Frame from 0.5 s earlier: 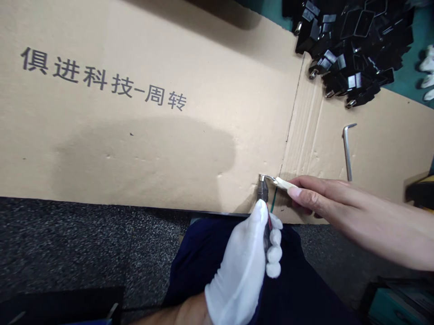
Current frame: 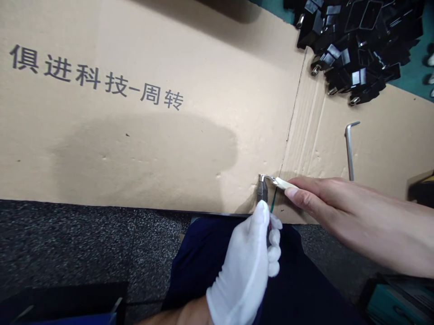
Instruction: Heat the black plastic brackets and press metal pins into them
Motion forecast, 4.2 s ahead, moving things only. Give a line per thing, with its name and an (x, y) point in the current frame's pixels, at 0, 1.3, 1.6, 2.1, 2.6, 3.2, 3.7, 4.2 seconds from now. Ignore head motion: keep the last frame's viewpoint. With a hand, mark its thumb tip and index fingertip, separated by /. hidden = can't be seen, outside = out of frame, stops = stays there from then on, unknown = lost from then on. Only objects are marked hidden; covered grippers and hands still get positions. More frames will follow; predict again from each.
left hand: (268, 202)/(279, 227) (262, 200)/(280, 226) (261, 203)/(280, 227) (258, 202)/(280, 227) (260, 200)/(278, 227) (270, 201)/(280, 227) (268, 199)/(279, 225) (258, 203)/(280, 228)

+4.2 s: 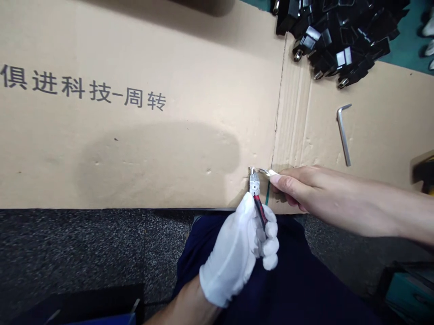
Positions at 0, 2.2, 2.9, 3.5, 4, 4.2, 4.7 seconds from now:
left hand: (252, 196)/(275, 218) (257, 194)/(274, 219) (251, 194)/(274, 217) (252, 194)/(274, 219) (252, 193)/(273, 218) (249, 195)/(273, 220) (247, 195)/(271, 228)

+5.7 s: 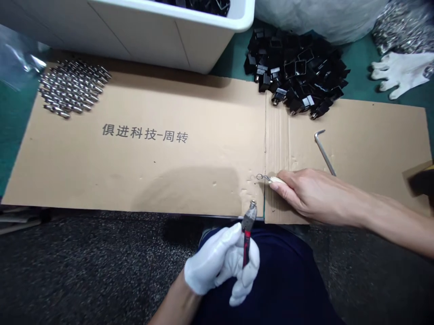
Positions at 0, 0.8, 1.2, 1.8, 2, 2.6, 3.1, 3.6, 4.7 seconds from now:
red and black handled pliers: (248, 233) (217, 210) (215, 211) (211, 209) (209, 209) (215, 208) (212, 213) (213, 211) (221, 206)
cream-handled cutters: (275, 181) (273, 174) (239, 141) outside (252, 34) (304, 291) (292, 241) (256, 245) (291, 221)
small metal pin: (253, 204) (211, 183) (209, 185) (205, 186) (203, 186) (209, 182) (205, 187) (205, 185) (214, 181)
small black ring: (260, 177) (238, 149) hidden hidden hidden hidden hidden hidden hidden
left hand: (241, 223)/(255, 266) (210, 206)/(230, 223) (209, 207)/(231, 224) unknown
right hand: (272, 185)/(290, 196) (273, 179)/(274, 188) (238, 149)/(243, 148) (174, 8)/(198, 20) (244, 43)/(244, 63) (310, 289)/(301, 287) (288, 249)/(278, 245) (255, 245)/(253, 232) (297, 222)/(288, 214)

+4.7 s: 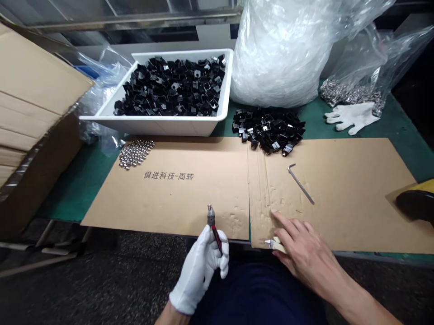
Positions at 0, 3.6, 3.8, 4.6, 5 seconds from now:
red and black handled pliers: (214, 227) (146, 184) (205, 170) hidden hidden
cream-handled cutters: (277, 246) hidden (259, 248) stops
left hand: (210, 226)/(225, 238) (134, 191)/(132, 188) (201, 176)/(194, 171) (265, 127)/(259, 130) (263, 133)/(257, 138)

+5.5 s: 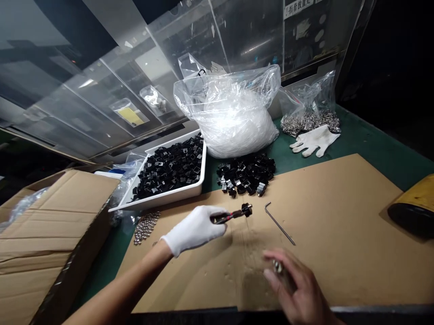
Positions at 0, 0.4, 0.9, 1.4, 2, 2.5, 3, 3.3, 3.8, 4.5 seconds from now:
yellow heat gun: (418, 209) (418, 209) (418, 209) (418, 209) (418, 209) (418, 209) (418, 209) (418, 209) outside outside
red and black handled pliers: (229, 217) (231, 271) (229, 286) (231, 267) (219, 258) (215, 262) (231, 273) (236, 263) (239, 258) (243, 251)
cream-handled cutters: (280, 271) (278, 257) (272, 268) (300, 224) (306, 205) (312, 201) (333, 226) (338, 226) stops
black plastic bracket with pin: (247, 209) (256, 260) (250, 271) (241, 245) (223, 237) (213, 242) (229, 258) (237, 248) (244, 244) (252, 240)
left hand: (222, 227)/(225, 226) (232, 297)/(234, 293) (228, 309)/(217, 307) (236, 276)/(232, 289) (225, 271)/(231, 266) (220, 270)/(230, 262) (232, 268)/(237, 271) (239, 258)/(242, 267) unknown
right hand: (270, 273)/(265, 255) (257, 272)/(250, 249) (249, 285)/(244, 265) (286, 231)/(286, 219) (301, 212)/(305, 201) (309, 210)/(314, 200) (345, 247)/(348, 234) (393, 253)/(398, 238) outside outside

